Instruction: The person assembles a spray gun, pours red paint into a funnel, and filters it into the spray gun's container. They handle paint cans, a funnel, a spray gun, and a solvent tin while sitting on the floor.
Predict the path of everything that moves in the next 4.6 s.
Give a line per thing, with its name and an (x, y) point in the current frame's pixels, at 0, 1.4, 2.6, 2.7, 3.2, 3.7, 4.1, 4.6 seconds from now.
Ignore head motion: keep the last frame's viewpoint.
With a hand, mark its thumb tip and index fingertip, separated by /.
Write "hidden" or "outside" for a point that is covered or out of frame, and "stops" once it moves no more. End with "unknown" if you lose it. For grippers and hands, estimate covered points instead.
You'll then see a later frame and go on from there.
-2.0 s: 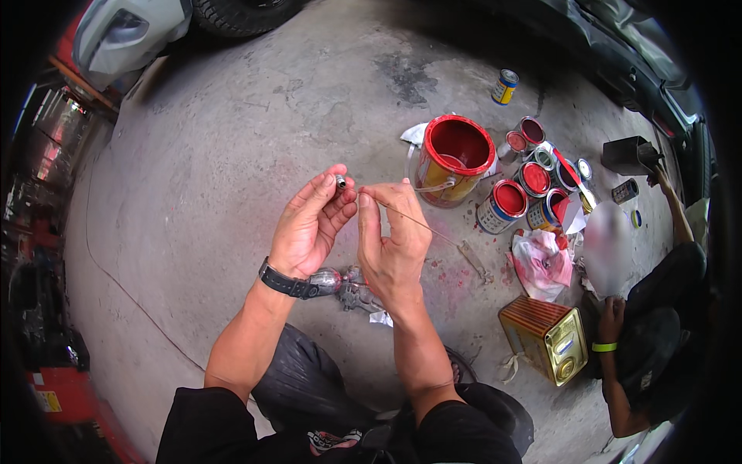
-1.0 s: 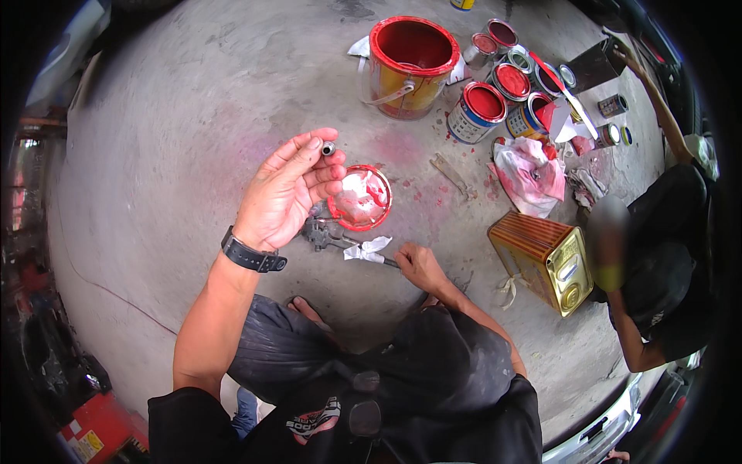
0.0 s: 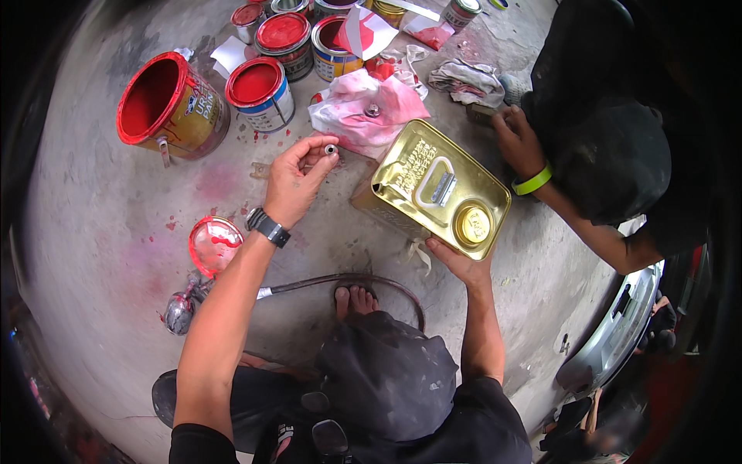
small metal spray gun nozzle: (330, 150) (359, 121) (361, 122) (360, 122) (362, 118) (367, 116) (361, 115) (344, 126)
gold paint thinner tin: (434, 191) (306, 80) (245, 59) (256, 60) (306, 71) (420, 115) (444, 152) (445, 202)
left hand: (333, 157)/(334, 142) (356, 128)/(362, 114) (358, 128)/(362, 116) (358, 128)/(362, 116) (360, 124)/(362, 113) (363, 111)/(369, 110) (352, 110)/(365, 109) (331, 121)/(346, 120)
right hand: (427, 241)/(463, 199) (409, 179)/(459, 99) (406, 177)/(444, 96) unknown

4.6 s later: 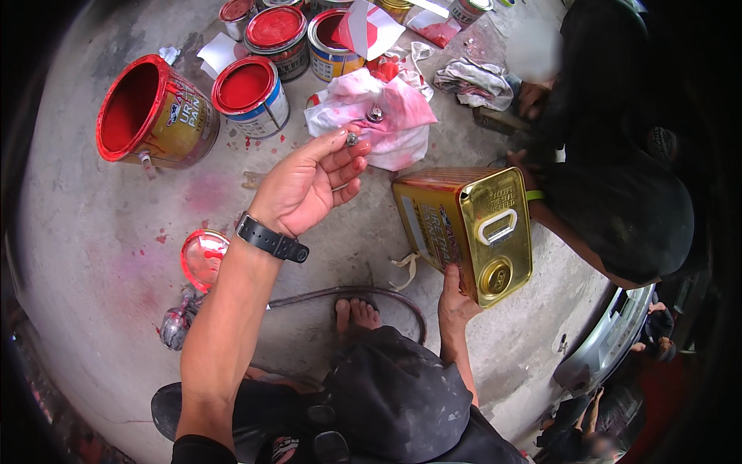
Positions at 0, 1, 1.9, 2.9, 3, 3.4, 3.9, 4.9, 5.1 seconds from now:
small metal spray gun nozzle: (351, 139) (166, 261) (150, 334) (161, 326) (164, 326) (168, 332) (176, 334) (178, 330) (182, 329)
thin cleaning wire: hidden hidden hidden (185, 309) (184, 313) (189, 350) (203, 362) (212, 369) (206, 349)
left hand: (336, 133)/(353, 131) (152, 258)/(164, 240) (159, 339)/(143, 326) (169, 336)/(157, 322) (172, 335)/(160, 321) (177, 338)/(164, 324) (184, 340)/(170, 327) (185, 335)/(171, 323) (184, 333)/(173, 321)
right hand: (448, 265)/(456, 259) (297, 276)/(302, 269) (296, 262)/(299, 257) (184, 319)/(179, 303) (182, 324)/(176, 306) (189, 350)/(174, 349) (190, 351)/(165, 356) (191, 351)/(167, 355) (195, 347)/(174, 349)

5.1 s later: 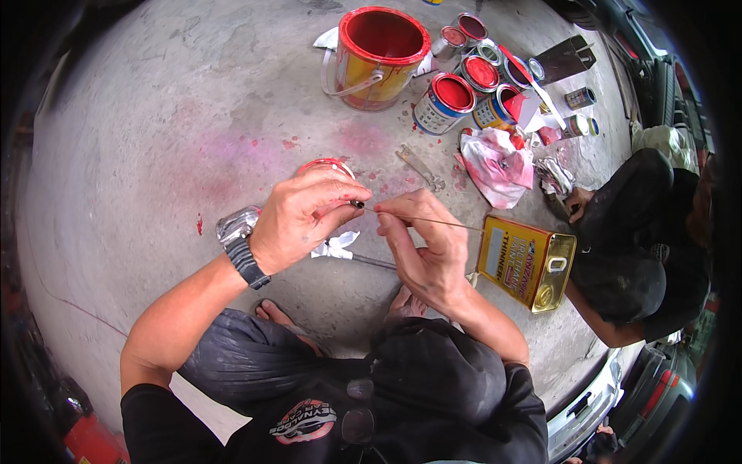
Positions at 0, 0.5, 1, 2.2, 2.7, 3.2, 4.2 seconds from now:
small metal spray gun nozzle: (357, 204) (352, 196) (324, 165) (249, 187) (303, 188) (283, 186) (202, 189)
spray gun with metal cup and hose: (240, 226) (240, 226) (240, 226) (240, 226) (250, 227) (196, 223) (92, 247)
left hand: (348, 210)/(363, 191) (346, 204)/(360, 186) (325, 172)/(332, 158) (221, 233)/(209, 222) (232, 224)/(255, 224) (190, 220)/(201, 199) (115, 189)/(125, 175)
right hand: (385, 219)/(382, 205) (381, 217)/(377, 205) (408, 199)/(415, 206) (260, 180)/(254, 178) (303, 194)/(301, 189) (280, 198)/(276, 184) (199, 190)/(201, 191)

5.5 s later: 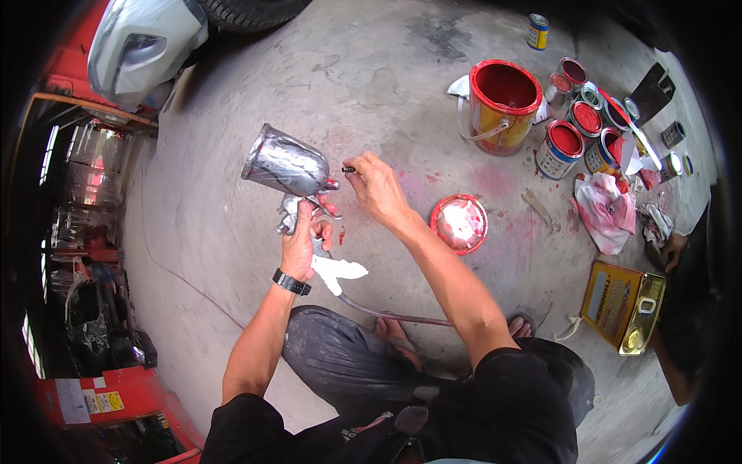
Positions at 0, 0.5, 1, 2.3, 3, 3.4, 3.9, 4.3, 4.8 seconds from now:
small metal spray gun nozzle: (349, 169) (344, 172) (340, 174) (344, 173) (343, 174) (344, 172) (345, 174) (372, 161) (410, 151)
spray gun with metal cup and hose: (292, 179) (303, 173) (303, 174) (308, 170) (309, 170) (309, 170) (305, 169) (299, 168) (318, 158)
left hand: (302, 201)/(322, 201) (303, 199)/(323, 204) (301, 198)/(321, 204) (304, 196)/(323, 202) (302, 196)/(321, 203) (304, 196)/(323, 202) (302, 196)/(321, 202) (301, 190)/(327, 192) (322, 184)/(349, 187)
right hand: (351, 176)/(348, 167) (352, 176)/(344, 168) (349, 176)/(344, 173) (352, 176)/(348, 172) (350, 178)/(348, 174) (350, 176)/(348, 172) (351, 179)/(347, 174) (372, 168)/(366, 159) (411, 160)/(404, 139)

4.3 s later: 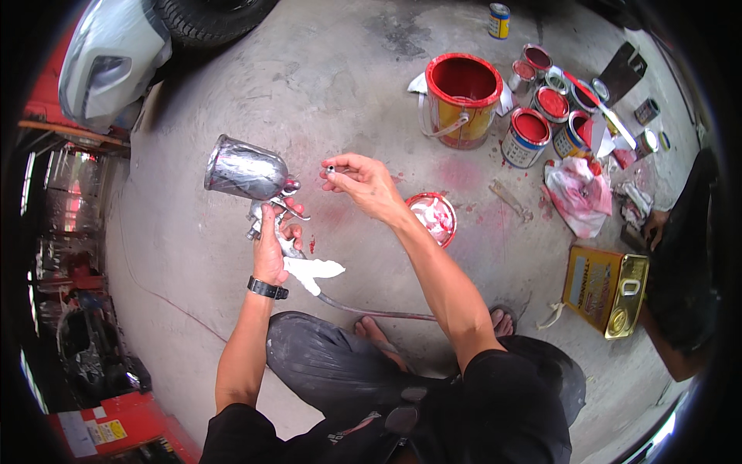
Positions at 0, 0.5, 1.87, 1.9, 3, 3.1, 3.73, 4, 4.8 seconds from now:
small metal spray gun nozzle: (330, 169) (361, 158) (341, 193) (341, 193) (345, 194) (348, 194) (327, 190) (343, 187) (345, 187)
spray gun with metal cup and hose: (256, 184) (280, 172) (270, 207) (270, 207) (282, 197) (285, 195) (265, 199) (281, 191) (288, 188)
left hand: (263, 205)/(290, 204) (282, 197)/(310, 197) (290, 218)/(323, 223) (291, 218)/(323, 223) (288, 212)/(324, 208) (289, 212)/(325, 207) (281, 207)/(307, 212) (286, 200)/(314, 209) (291, 197)/(315, 206)
right hand: (331, 176)/(325, 167) (363, 167)/(355, 146) (349, 198)/(342, 183) (348, 198)/(341, 183) (345, 190)/(354, 195) (346, 188)/(356, 195) (340, 192)/(341, 187) (343, 184)/(354, 186) (341, 182)/(354, 185)

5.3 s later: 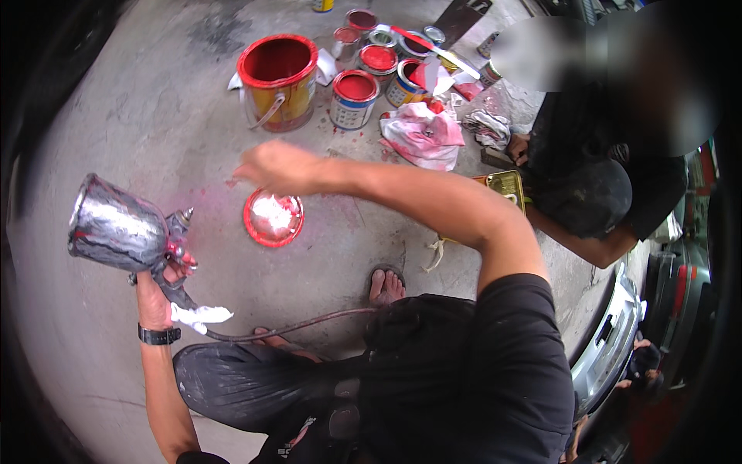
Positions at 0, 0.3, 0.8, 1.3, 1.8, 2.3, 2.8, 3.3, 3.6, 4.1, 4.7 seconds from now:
small metal spray gun nozzle: (188, 213) (172, 209) (169, 213) (168, 208) (168, 211) (165, 211) (165, 205) (173, 215) (177, 215) (177, 211) (174, 208)
spray gun with metal cup and hose: (137, 234) (122, 236) (117, 240) (120, 231) (123, 232) (118, 237) (114, 236) (110, 259) (110, 256) (114, 249) (109, 229)
flat metal wrench: (352, 164) (352, 164) (354, 161) (358, 159) (275, 113) (368, 322) (296, 237) (166, 217) (172, 218) (173, 216) (175, 206)
right hand: (240, 174)/(254, 172) (378, 141)/(384, 146) (377, 168)/(379, 158) (380, 156)/(378, 148) (335, 59)/(314, 65) (337, 303)/(343, 312) (292, 242)/(287, 243) (189, 232)/(165, 206) (191, 230)/(159, 205) (192, 222)/(164, 205) (189, 214)/(169, 197)

